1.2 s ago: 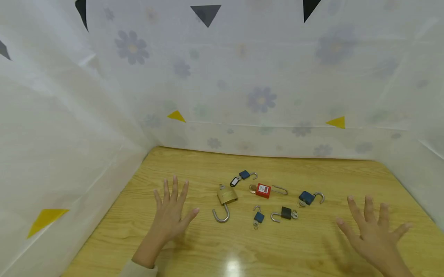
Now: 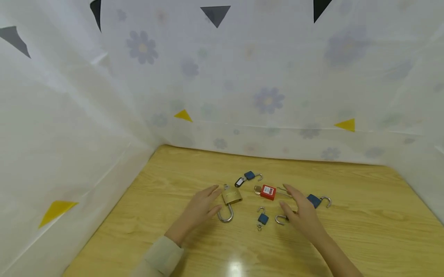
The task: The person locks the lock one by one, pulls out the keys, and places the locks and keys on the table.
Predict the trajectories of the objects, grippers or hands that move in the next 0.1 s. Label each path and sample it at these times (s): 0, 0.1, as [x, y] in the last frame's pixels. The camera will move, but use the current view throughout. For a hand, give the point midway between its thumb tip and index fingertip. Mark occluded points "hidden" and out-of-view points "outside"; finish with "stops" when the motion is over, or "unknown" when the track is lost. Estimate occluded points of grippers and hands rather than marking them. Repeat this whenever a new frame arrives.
right hand: [284, 193] [275, 192]

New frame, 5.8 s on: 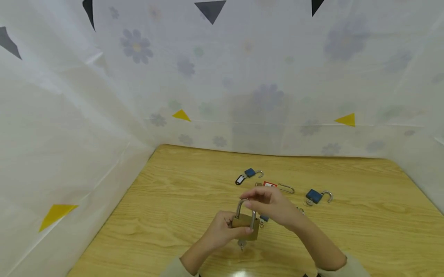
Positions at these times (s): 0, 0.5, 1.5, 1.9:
silver key of the brass padlock: [241, 244] [242, 246] [248, 254] [246, 257]
right hand: [244, 200] [249, 197] [253, 196] [254, 201]

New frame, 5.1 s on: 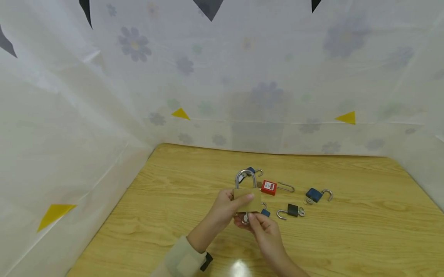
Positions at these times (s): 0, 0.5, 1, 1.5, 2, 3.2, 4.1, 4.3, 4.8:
large brass padlock: [248, 200] [248, 201] [247, 203] [245, 201] [240, 199] [220, 199] [220, 203] [220, 203] [218, 206]
silver key of the brass padlock: [246, 219] [245, 220] [245, 222] [244, 225] [240, 224] [218, 238] stops
left hand: [255, 196] [255, 196] [255, 198] [251, 195] [245, 192] [226, 193] [228, 196] [227, 197] [225, 199]
right hand: [246, 215] [245, 217] [245, 219] [244, 224] [238, 223] [222, 236] [220, 235] [220, 235] [235, 200]

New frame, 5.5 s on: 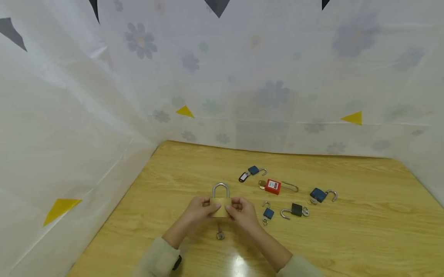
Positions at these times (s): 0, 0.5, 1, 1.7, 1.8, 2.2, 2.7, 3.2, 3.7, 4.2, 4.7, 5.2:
small blue padlock: [268, 213] [268, 213] [268, 213] [268, 213] [268, 213] [268, 213] [268, 213] [268, 213] [270, 213] [270, 212] [269, 203] [265, 213]
left hand: [223, 205] [219, 206] [219, 208] [217, 211] [217, 212] [218, 212] [218, 212] [232, 199] [270, 214] [270, 215] [271, 206] [273, 214]
right hand: [229, 205] [227, 207] [227, 210] [226, 211] [226, 211] [227, 211] [232, 207] [279, 202] [277, 216] [274, 216] [276, 206] [274, 212]

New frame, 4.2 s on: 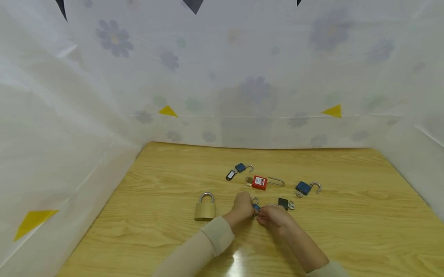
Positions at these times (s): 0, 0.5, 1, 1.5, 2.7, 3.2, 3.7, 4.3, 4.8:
small blue padlock: [257, 209] [255, 199] [252, 209] [250, 215] [257, 225] [254, 221] [252, 220] [247, 221] [251, 219]
small silver key with ring: [253, 212] [253, 209] [253, 221] [250, 227] [255, 239] [253, 237] stops
left hand: [257, 212] [258, 202] [259, 210] [259, 213] [266, 224] [263, 222] [261, 220] [257, 221] [261, 221]
right hand: [261, 212] [262, 202] [260, 208] [262, 207] [255, 207] [255, 209] [253, 210] [249, 214] [254, 212]

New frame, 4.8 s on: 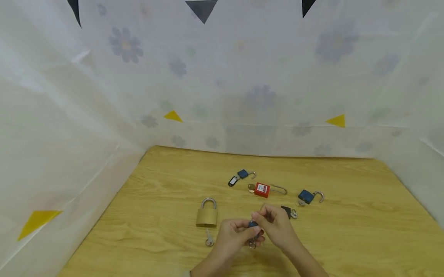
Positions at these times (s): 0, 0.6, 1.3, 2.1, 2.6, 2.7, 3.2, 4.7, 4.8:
small blue padlock: [253, 226] [250, 216] [248, 214] [246, 215] [244, 212] [243, 212] [234, 208] [225, 211] [228, 213]
small silver key with ring: [253, 244] [248, 231] [247, 228] [245, 230] [243, 231] [242, 232] [241, 234] [241, 239] [241, 239]
left hand: [264, 228] [258, 216] [256, 213] [254, 213] [251, 208] [250, 208] [240, 204] [232, 208] [235, 211]
right hand: [256, 219] [263, 215] [250, 227] [248, 229] [246, 234] [246, 234] [244, 237] [247, 237] [246, 230]

